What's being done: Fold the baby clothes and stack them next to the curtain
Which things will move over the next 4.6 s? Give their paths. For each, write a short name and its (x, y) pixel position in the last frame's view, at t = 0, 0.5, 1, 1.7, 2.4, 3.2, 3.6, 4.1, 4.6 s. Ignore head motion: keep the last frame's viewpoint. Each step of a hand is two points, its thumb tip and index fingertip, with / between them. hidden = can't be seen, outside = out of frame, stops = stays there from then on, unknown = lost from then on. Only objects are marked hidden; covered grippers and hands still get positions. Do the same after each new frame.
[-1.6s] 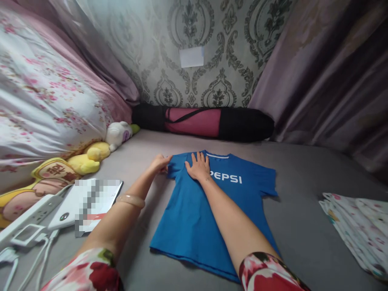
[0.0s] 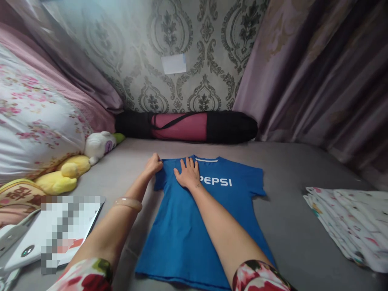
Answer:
blue Pepsi T-shirt: (203, 216) (200, 216) (205, 217) (207, 221) (205, 228) (207, 228) (207, 221) (207, 229) (206, 232)
left hand: (161, 162)/(161, 160) (179, 159)/(182, 155) (195, 168)/(194, 159) (153, 242)/(151, 224) (146, 290)/(155, 243) (152, 272)/(149, 249) (150, 262)/(145, 245) (143, 271)/(139, 244) (145, 280)/(144, 247)
right hand: (175, 168)/(182, 159) (183, 166)/(187, 157) (217, 167)/(223, 159) (277, 270)/(266, 255) (285, 290)/(272, 281) outside/(284, 289) (281, 286)/(280, 280) outside/(283, 284) outside/(281, 287)

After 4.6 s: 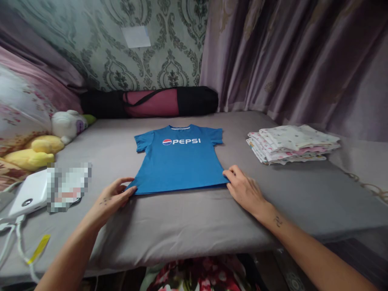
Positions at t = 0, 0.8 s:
right hand: (233, 181)/(226, 178) (221, 169)/(224, 177)

